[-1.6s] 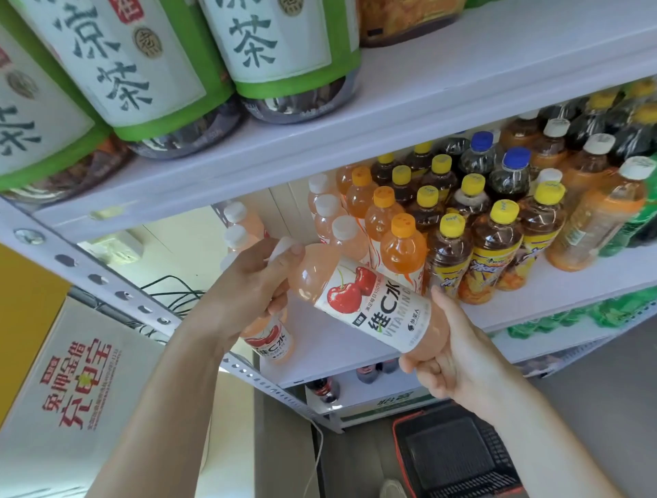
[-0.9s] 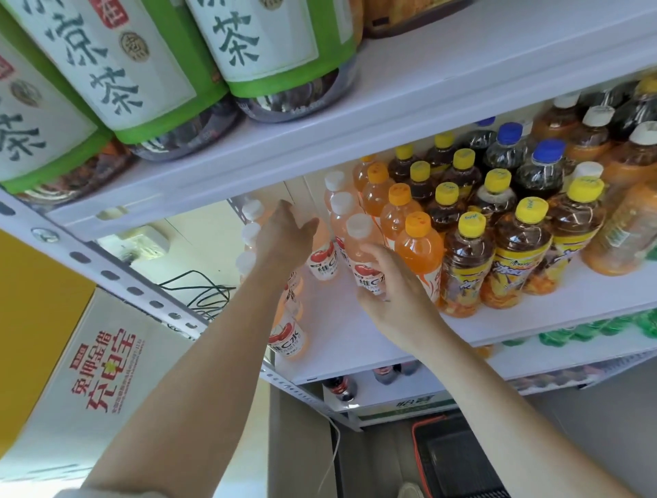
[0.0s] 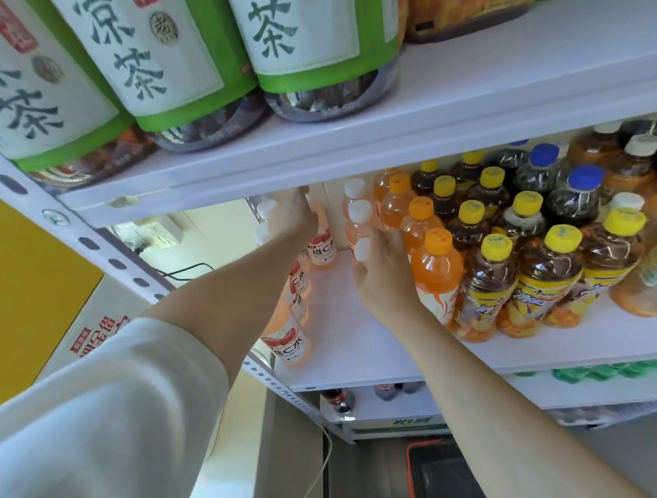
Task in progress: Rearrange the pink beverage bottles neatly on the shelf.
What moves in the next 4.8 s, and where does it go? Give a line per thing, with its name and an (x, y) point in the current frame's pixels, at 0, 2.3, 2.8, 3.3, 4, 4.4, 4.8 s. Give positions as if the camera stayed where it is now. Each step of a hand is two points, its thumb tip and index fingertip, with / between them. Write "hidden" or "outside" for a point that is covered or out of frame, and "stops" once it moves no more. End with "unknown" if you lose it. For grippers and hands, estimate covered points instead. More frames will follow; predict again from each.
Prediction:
pink vitamin C drink bottle: (366, 255) (461, 464) (444, 415) (434, 385) (417, 360) (396, 324) (339, 291)
left hand: (303, 212)/(303, 190) (388, 340)/(387, 277) unknown
right hand: (358, 260)/(366, 227) (578, 452)/(436, 479) unknown

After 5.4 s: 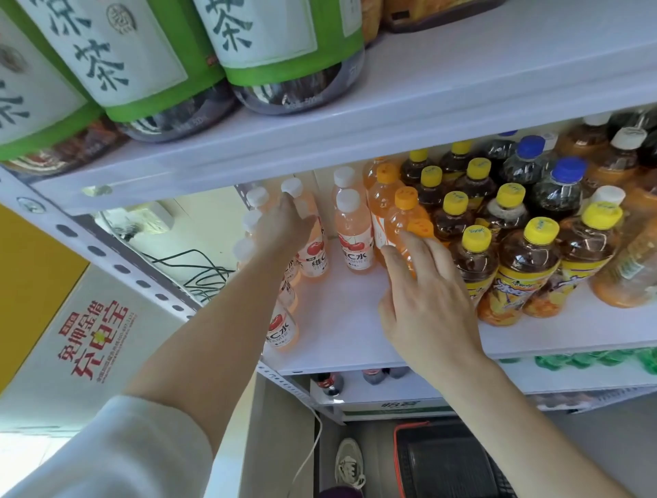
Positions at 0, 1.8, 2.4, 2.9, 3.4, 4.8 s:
pink vitamin C drink bottle: (311, 244) (295, 275) stops
pink vitamin C drink bottle: (354, 230) (434, 362) (430, 359) (426, 357) (403, 374) (341, 384)
left hand: (312, 214)/(288, 202) (408, 301)/(432, 293) unknown
right hand: (397, 295)/(396, 253) (428, 415)/(423, 343) unknown

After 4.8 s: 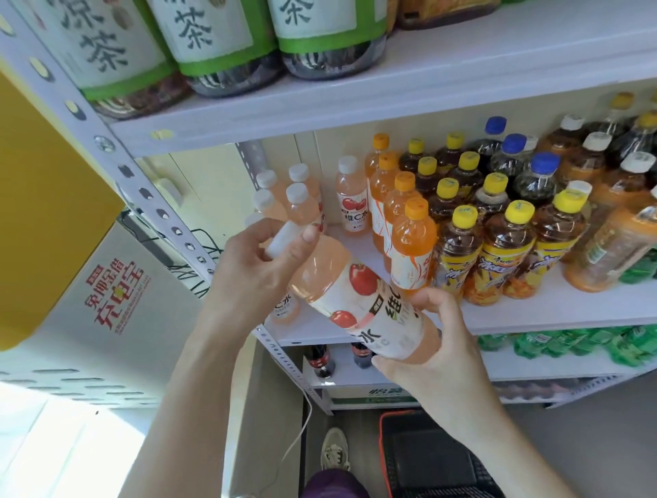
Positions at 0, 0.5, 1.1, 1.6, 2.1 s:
pink vitamin C drink bottle: (354, 296) (340, 269) (314, 245) (317, 236) (314, 239)
left hand: (312, 223)/(312, 239) (315, 222)/(303, 223) (313, 230)/(306, 214) (320, 206)/(314, 185) (357, 194)/(359, 175)
right hand: (372, 367)/(404, 306) (377, 332)/(382, 287) (406, 272)/(409, 223) (404, 255)/(415, 208) (396, 251)/(417, 199)

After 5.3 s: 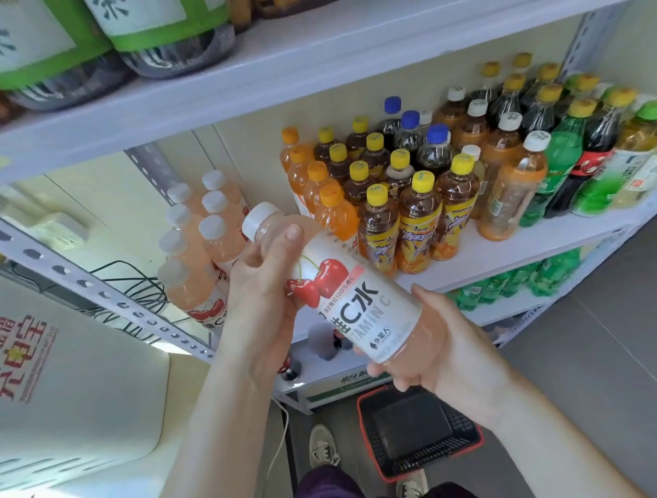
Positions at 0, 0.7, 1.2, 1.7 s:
pink vitamin C drink bottle: (346, 293) (352, 291) (334, 275) (312, 282)
left hand: (306, 230)/(306, 227) (285, 227)/(317, 217) (278, 217)/(298, 229) (244, 243)/(249, 258)
right hand: (408, 285)/(356, 307) (413, 288)/(362, 340) (399, 313)/(379, 276) (392, 273)/(355, 285)

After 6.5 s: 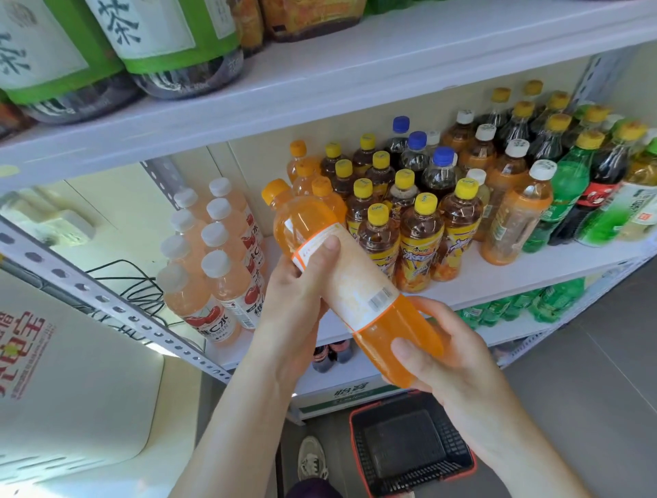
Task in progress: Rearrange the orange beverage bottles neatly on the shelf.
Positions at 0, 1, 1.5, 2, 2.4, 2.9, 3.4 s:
orange soda bottle: (351, 282) (335, 291) (335, 295) (306, 287) (278, 232) (268, 207) (273, 206)
orange soda bottle: (327, 200) (327, 200) (327, 200) (327, 200) (327, 200) (327, 200) (306, 194)
left hand: (334, 240)/(333, 233) (289, 219)/(292, 226) (273, 216)/(279, 237) (285, 228)/(279, 232) (270, 198)/(263, 191) (259, 176)/(251, 165) (263, 190)/(253, 160)
right hand: (420, 378)/(420, 312) (388, 355)/(387, 303) (373, 368)/(390, 300) (321, 352)/(319, 305) (332, 271)/(330, 230) (313, 231)/(318, 182) (302, 218)/(311, 196)

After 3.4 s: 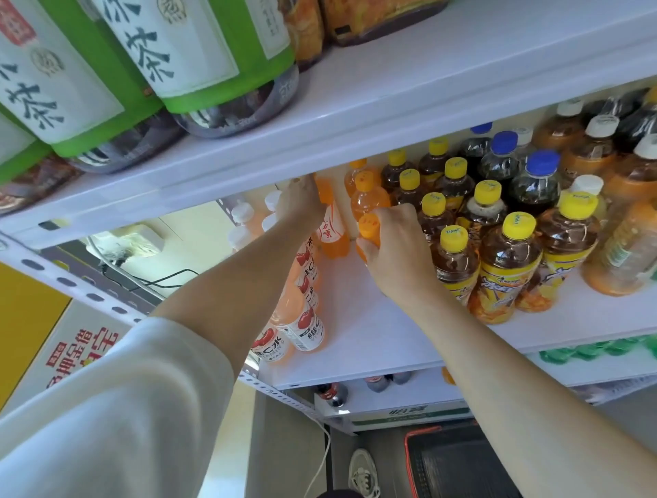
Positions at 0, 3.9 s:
orange soda bottle: (328, 219) (348, 235)
left hand: (319, 203)/(309, 171) (466, 283)/(456, 269)
right hand: (361, 239)/(372, 214) (577, 445)/(532, 376)

